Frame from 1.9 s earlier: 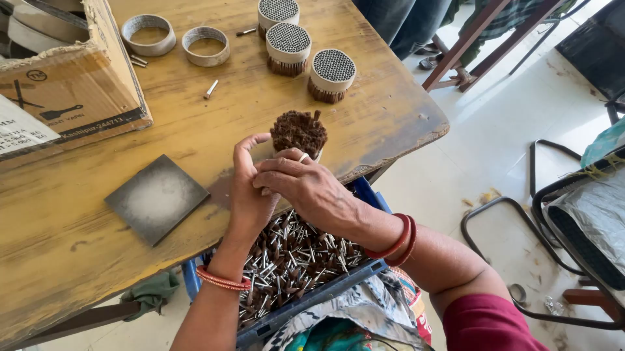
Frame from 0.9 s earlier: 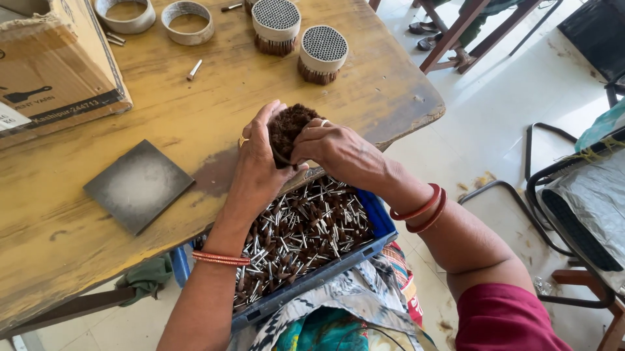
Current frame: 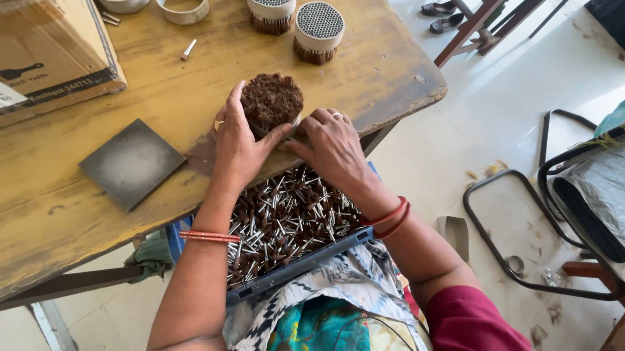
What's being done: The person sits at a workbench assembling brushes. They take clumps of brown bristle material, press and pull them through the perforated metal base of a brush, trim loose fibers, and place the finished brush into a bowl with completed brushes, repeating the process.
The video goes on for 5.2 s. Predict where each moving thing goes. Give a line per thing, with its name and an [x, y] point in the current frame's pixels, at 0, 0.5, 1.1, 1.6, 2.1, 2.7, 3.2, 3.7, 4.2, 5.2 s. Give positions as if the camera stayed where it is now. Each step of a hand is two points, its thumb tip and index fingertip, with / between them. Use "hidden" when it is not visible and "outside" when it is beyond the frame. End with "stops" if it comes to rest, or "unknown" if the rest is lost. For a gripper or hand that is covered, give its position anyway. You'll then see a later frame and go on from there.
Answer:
bunch of brush heads with metal ferrules: hidden hidden hidden [291, 207] [298, 199] [305, 195] [287, 196] [293, 194] [281, 195] [285, 205]
left hand: [290, 128]/[238, 80] [238, 255]/[256, 219] [279, 201]/[276, 194] [301, 195]/[307, 193] [315, 209]/[308, 190] [315, 208]/[309, 186] [298, 187]/[301, 182] [298, 177]/[302, 178] [280, 175]/[286, 176] [293, 182]/[298, 180]
right hand: [289, 145]/[304, 130] [326, 210]/[331, 206] [330, 219]/[341, 219] [317, 184]/[311, 175] [300, 202]/[297, 192] [302, 204]/[298, 186] [310, 190]/[304, 186] [321, 187]/[311, 179] [301, 227]/[282, 222] [296, 219]/[294, 200]

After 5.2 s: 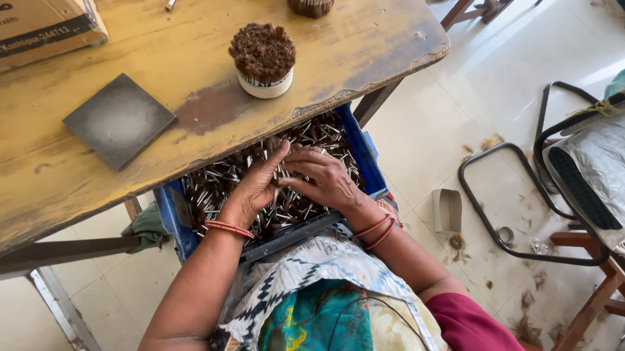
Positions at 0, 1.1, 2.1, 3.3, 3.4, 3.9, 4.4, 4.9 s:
bunch of brush heads with metal ferrules: [276, 172] [281, 156] [286, 170] [276, 173] [281, 179] [278, 170] [294, 171] [281, 172]
left hand: [284, 149]/[290, 148] [295, 166]/[296, 158] [303, 172]/[306, 158] [275, 149]/[283, 151] [285, 151]/[294, 153] [293, 175]/[295, 163] [304, 186]/[291, 132] [290, 154]/[294, 149]
right hand: [286, 185]/[284, 165] [297, 188]/[285, 163] [278, 194]/[277, 138] [298, 179]/[289, 168] [288, 184]/[280, 172] [275, 190]/[268, 163] [296, 162]/[293, 157] [292, 174]/[292, 155]

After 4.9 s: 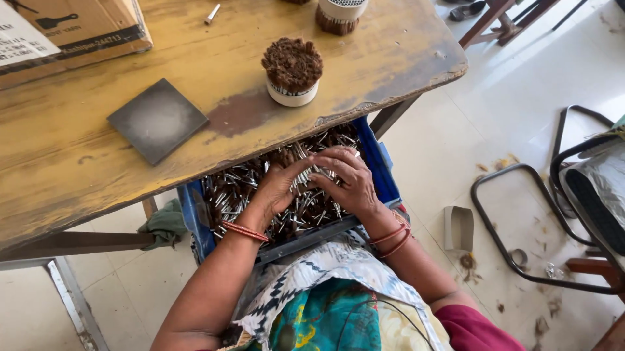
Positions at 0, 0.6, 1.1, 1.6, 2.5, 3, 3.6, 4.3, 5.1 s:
bunch of brush heads with metal ferrules: [302, 175] [310, 177] [300, 166] [304, 179] [305, 169] [313, 172] [324, 182] [302, 172] [301, 184]
left hand: [310, 159]/[314, 155] [314, 161]/[314, 159] [315, 176]/[314, 166] [311, 163]/[312, 152] [302, 154]/[307, 151] [320, 178]/[312, 134] [328, 188]/[328, 147] [298, 156]/[303, 153] [318, 180]/[315, 164]
right hand: [313, 177]/[314, 159] [329, 163]/[329, 154] [317, 177]/[309, 162] [306, 194]/[306, 166] [323, 173]/[319, 160] [316, 169]/[314, 161] [326, 158]/[327, 161] [311, 184]/[301, 182] [375, 239]/[394, 138]

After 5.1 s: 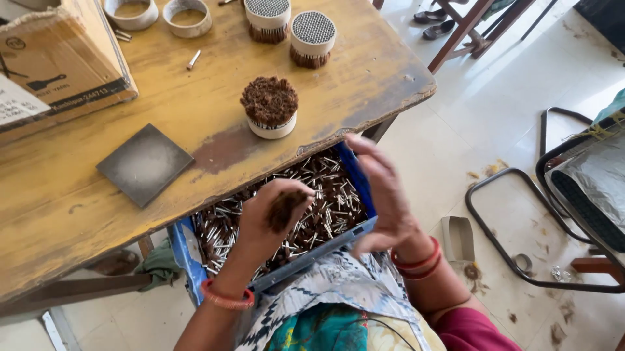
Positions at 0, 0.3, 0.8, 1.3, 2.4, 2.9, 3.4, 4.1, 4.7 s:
ring packed with brown brush heads: [270, 107] [270, 107] [270, 107] [270, 107] [268, 90] [269, 95] stops
bunch of brush heads with metal ferrules: [286, 208] [194, 173] [292, 175] [289, 163] [223, 78] [226, 82] [231, 90] [265, 77] [304, 63]
left hand: [303, 203]/[299, 188] [217, 155]/[211, 157] [294, 161]/[262, 113] [302, 177]/[278, 112] [251, 98]/[251, 98] [252, 100]/[250, 98] [251, 103]/[250, 102] [351, 115]/[350, 99] [307, 153]/[289, 143]
right hand: [357, 259]/[365, 162] [497, 205]/[525, 81] [362, 161]/[349, 141] [314, 186]/[311, 137] [285, 111]/[283, 106] [286, 117]/[282, 109] [287, 124]/[281, 113] [287, 121]/[280, 115] [282, 117]/[282, 103]

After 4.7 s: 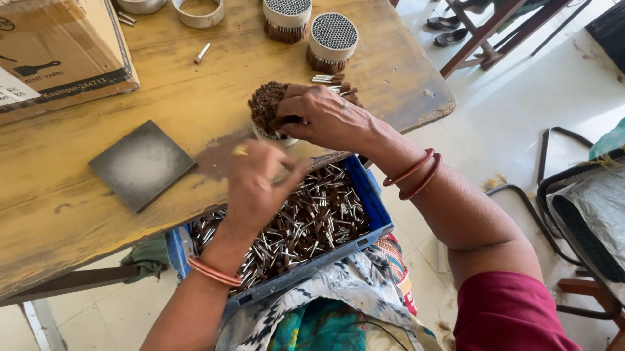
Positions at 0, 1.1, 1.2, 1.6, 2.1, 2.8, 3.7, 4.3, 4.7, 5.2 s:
ring packed with brown brush heads: [272, 113] [272, 118] [274, 119] [273, 130] [271, 135] [257, 131] [257, 120] [242, 120] stops
bunch of brush heads with metal ferrules: [337, 88] [337, 88] [337, 88] [337, 88] [337, 88] [337, 88] [329, 111] [342, 115] [333, 108] [328, 105]
left hand: [309, 171]/[290, 159] [302, 147]/[239, 76] [301, 145]/[231, 79] [293, 157]/[234, 80] [295, 161]/[224, 82] [234, 94]/[251, 96] [276, 102]/[265, 88] [301, 93]/[296, 69] [293, 104]/[295, 77] [330, 133]/[301, 84]
right hand: [284, 133]/[284, 117] [285, 125]/[281, 120] [274, 106]/[270, 72] [260, 177]/[260, 95] [273, 176]/[252, 113] [360, 131]/[352, 114] [332, 128]/[329, 121] [389, 96]/[363, 74] [341, 133]/[336, 112] [337, 100]/[339, 95]

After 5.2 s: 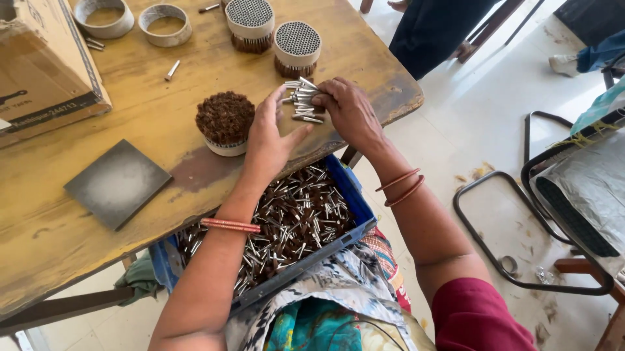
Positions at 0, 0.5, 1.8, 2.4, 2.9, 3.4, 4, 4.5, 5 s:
ring packed with brown brush heads: [226, 123] [226, 123] [243, 122] [245, 125] [232, 119] [241, 125] stops
single brush head with metal ferrule: hidden hidden hidden hidden hidden hidden [306, 132] [331, 96] [333, 103]
left hand: [312, 129]/[281, 84] [294, 97]/[292, 89] [270, 154]/[214, 76] [278, 155]/[201, 76] [266, 151]/[173, 82] [270, 150]/[193, 77] [263, 138]/[197, 80] [304, 139]/[316, 121] [297, 119]/[306, 81]
right hand: [317, 97]/[318, 92] [300, 108]/[295, 82] [269, 149]/[251, 143] [240, 159]/[222, 102] [246, 125]/[245, 41] [250, 160]/[237, 95] [313, 133]/[316, 128] [332, 111]/[327, 97] [340, 100]/[341, 95]

